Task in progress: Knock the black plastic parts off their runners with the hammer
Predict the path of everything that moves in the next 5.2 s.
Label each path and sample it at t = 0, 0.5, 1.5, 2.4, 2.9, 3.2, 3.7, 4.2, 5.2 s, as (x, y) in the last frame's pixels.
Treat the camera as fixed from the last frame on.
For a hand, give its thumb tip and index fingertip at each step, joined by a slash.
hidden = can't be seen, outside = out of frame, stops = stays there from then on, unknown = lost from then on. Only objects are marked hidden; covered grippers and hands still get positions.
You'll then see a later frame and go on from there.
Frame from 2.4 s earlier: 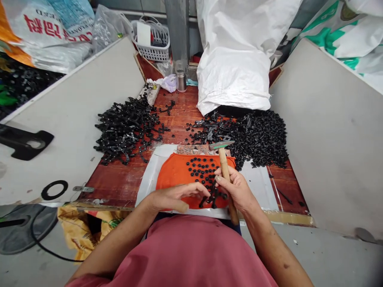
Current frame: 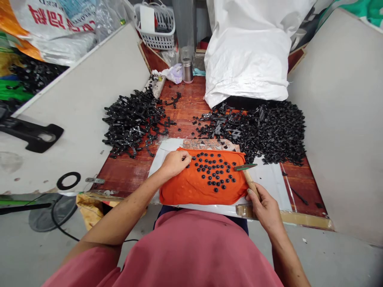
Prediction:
wooden-handled hammer with green head: (250, 182) (214, 160) (215, 155) (237, 169) (251, 183) (250, 183) (249, 182) (246, 184) (235, 181)
branched black plastic runner: (184, 159) (187, 163) (187, 172) (176, 170) (192, 163) (193, 163) (194, 164) (194, 164) (197, 168)
left hand: (189, 158)/(188, 164) (189, 157)/(189, 164) (189, 169)/(189, 162) (185, 162)/(182, 168) (191, 160)/(188, 169) (193, 162)/(190, 170) (192, 161)/(189, 170) (191, 161)/(189, 170) (196, 165)/(191, 173)
right hand: (249, 190)/(247, 182) (220, 171)/(215, 154) (213, 164)/(210, 154) (227, 179)/(223, 176) (244, 191)/(243, 188) (244, 190)/(243, 184) (246, 190)/(243, 189) (244, 191)/(240, 188) (235, 189)/(232, 180)

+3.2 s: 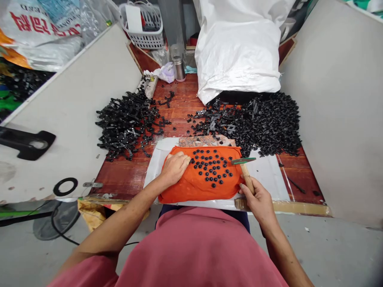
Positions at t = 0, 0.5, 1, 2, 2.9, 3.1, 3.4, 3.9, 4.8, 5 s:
wooden-handled hammer with green head: (247, 176) (246, 175) (243, 178) (232, 176) (234, 178) (234, 179) (233, 180) (233, 181) (212, 178) (215, 173)
branched black plastic runner: (190, 161) (190, 162) (190, 162) (194, 166) (185, 169) (184, 169) (183, 166) (188, 167) stops
left hand: (189, 160)/(186, 168) (188, 159)/(186, 168) (188, 159)/(185, 168) (192, 163)/(188, 171) (187, 170)/(187, 171) (184, 170)/(183, 171) (181, 168)/(183, 175) (191, 170)/(188, 172) (192, 172)/(188, 175) (193, 172)/(189, 175)
right hand: (241, 184)/(240, 178) (243, 183)/(240, 183) (241, 184)/(238, 182) (232, 183)/(229, 175) (234, 186)/(231, 177) (234, 186)/(231, 177) (233, 187)/(231, 178) (234, 188)/(231, 179) (217, 183)/(211, 167) (217, 182)/(211, 166)

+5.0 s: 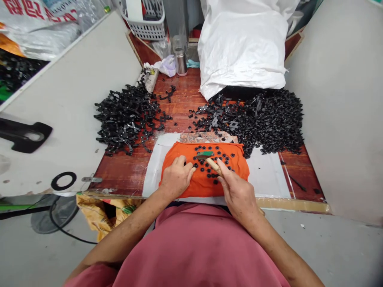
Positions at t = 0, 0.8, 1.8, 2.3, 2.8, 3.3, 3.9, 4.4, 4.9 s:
wooden-handled hammer with green head: (217, 169) (213, 174) (220, 177) (235, 182) (229, 180) (223, 173) (227, 174) (240, 175) (251, 176)
branched black plastic runner: (191, 165) (187, 167) (188, 170) (198, 176) (198, 176) (199, 177) (192, 175) hidden hidden
left hand: (194, 169)/(190, 171) (181, 166)/(176, 161) (186, 161)/(186, 166) (197, 167)/(197, 169) (198, 167)/(198, 168) (197, 167)/(198, 167) (186, 161)/(190, 160) (179, 116)/(180, 112) (214, 123)/(218, 121)
right hand: (219, 178)/(213, 162) (218, 181)/(212, 166) (225, 187)/(219, 169) (240, 191)/(236, 175) (234, 188)/(228, 172) (226, 184)/(220, 167) (232, 184)/(228, 167) unknown

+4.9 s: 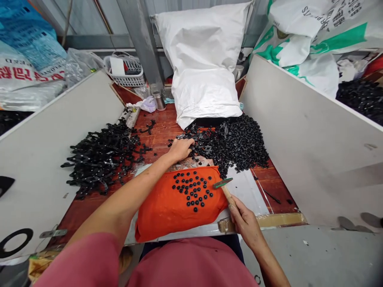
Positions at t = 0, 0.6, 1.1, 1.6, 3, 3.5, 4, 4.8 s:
wooden-handled hammer with green head: (229, 197) (228, 197) (229, 196) (229, 197) (229, 198) (225, 197) (188, 191) (202, 190)
branched black plastic runner: hidden hidden (181, 141) (185, 147) (171, 186) (167, 187) (165, 186) (163, 187)
left hand: (191, 149)/(194, 146) (190, 153)/(196, 148) (178, 144)/(181, 142) (189, 151)/(183, 153) (168, 185)/(169, 192) stops
right hand: (230, 204)/(226, 194) (230, 204)/(224, 196) (230, 205)/(224, 197) (229, 205)/(224, 197) (228, 207)/(226, 199) (226, 206)/(225, 193) (193, 196)/(187, 181) (206, 197)/(201, 182)

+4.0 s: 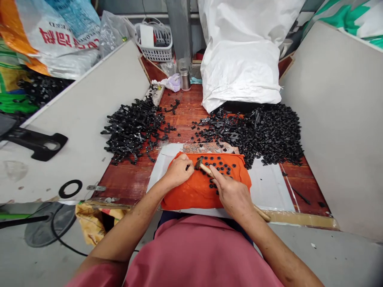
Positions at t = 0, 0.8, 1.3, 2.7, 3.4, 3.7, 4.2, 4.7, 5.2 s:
wooden-handled hammer with green head: (212, 175) (227, 176) (225, 179) (214, 169) (213, 176) (216, 176) (223, 182) (250, 189) (249, 189)
branched black plastic runner: (189, 167) (187, 167) (188, 168) (193, 169) (186, 168) (188, 170) (189, 176) (199, 175) (200, 175)
left hand: (190, 167)/(190, 173) (190, 166)/(190, 173) (190, 167)/(190, 174) (190, 174)/(192, 167) (185, 170)/(186, 168) (185, 168)/(185, 165) (191, 167)/(189, 170) (197, 167)/(195, 169) (197, 168)/(195, 171)
right hand: (217, 180)/(212, 165) (231, 184)/(227, 168) (230, 186)/(224, 170) (217, 179)/(211, 163) (216, 183)/(210, 168) (220, 184)/(215, 168) (231, 194)/(225, 176) (252, 197)/(250, 185) (252, 197)/(249, 183)

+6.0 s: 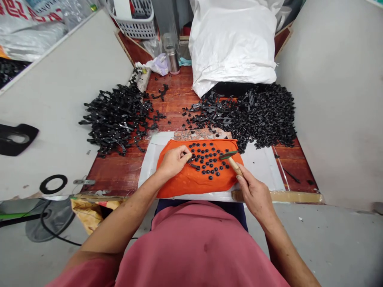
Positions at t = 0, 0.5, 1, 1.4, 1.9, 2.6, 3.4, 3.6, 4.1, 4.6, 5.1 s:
wooden-handled hammer with green head: (237, 170) (216, 159) (213, 156) (223, 158) (226, 164) (218, 163) (212, 166) (218, 160) (245, 179) (221, 170) (193, 166)
branched black plastic runner: (192, 163) (193, 164) (192, 163) (190, 164) (195, 164) (195, 167) (194, 166) (193, 167) (185, 180) (181, 187) (177, 194)
left hand: (190, 155)/(189, 158) (190, 154)/(189, 159) (188, 153)/(189, 158) (185, 152)/(187, 157) (190, 156)/(190, 162) (190, 157)/(188, 159) (189, 157)/(188, 160) (188, 156)/(188, 159) (190, 180)/(184, 171) (186, 188)/(177, 177) (184, 194)/(176, 179)
right hand: (239, 176)/(236, 163) (220, 166)/(215, 152) (217, 165)/(212, 149) (227, 165)/(224, 151) (230, 172)/(226, 157) (224, 171)/(218, 156) (216, 173)/(210, 158) (223, 167)/(218, 152) (243, 185)/(240, 186) (220, 174)/(223, 181) (196, 170)/(190, 167)

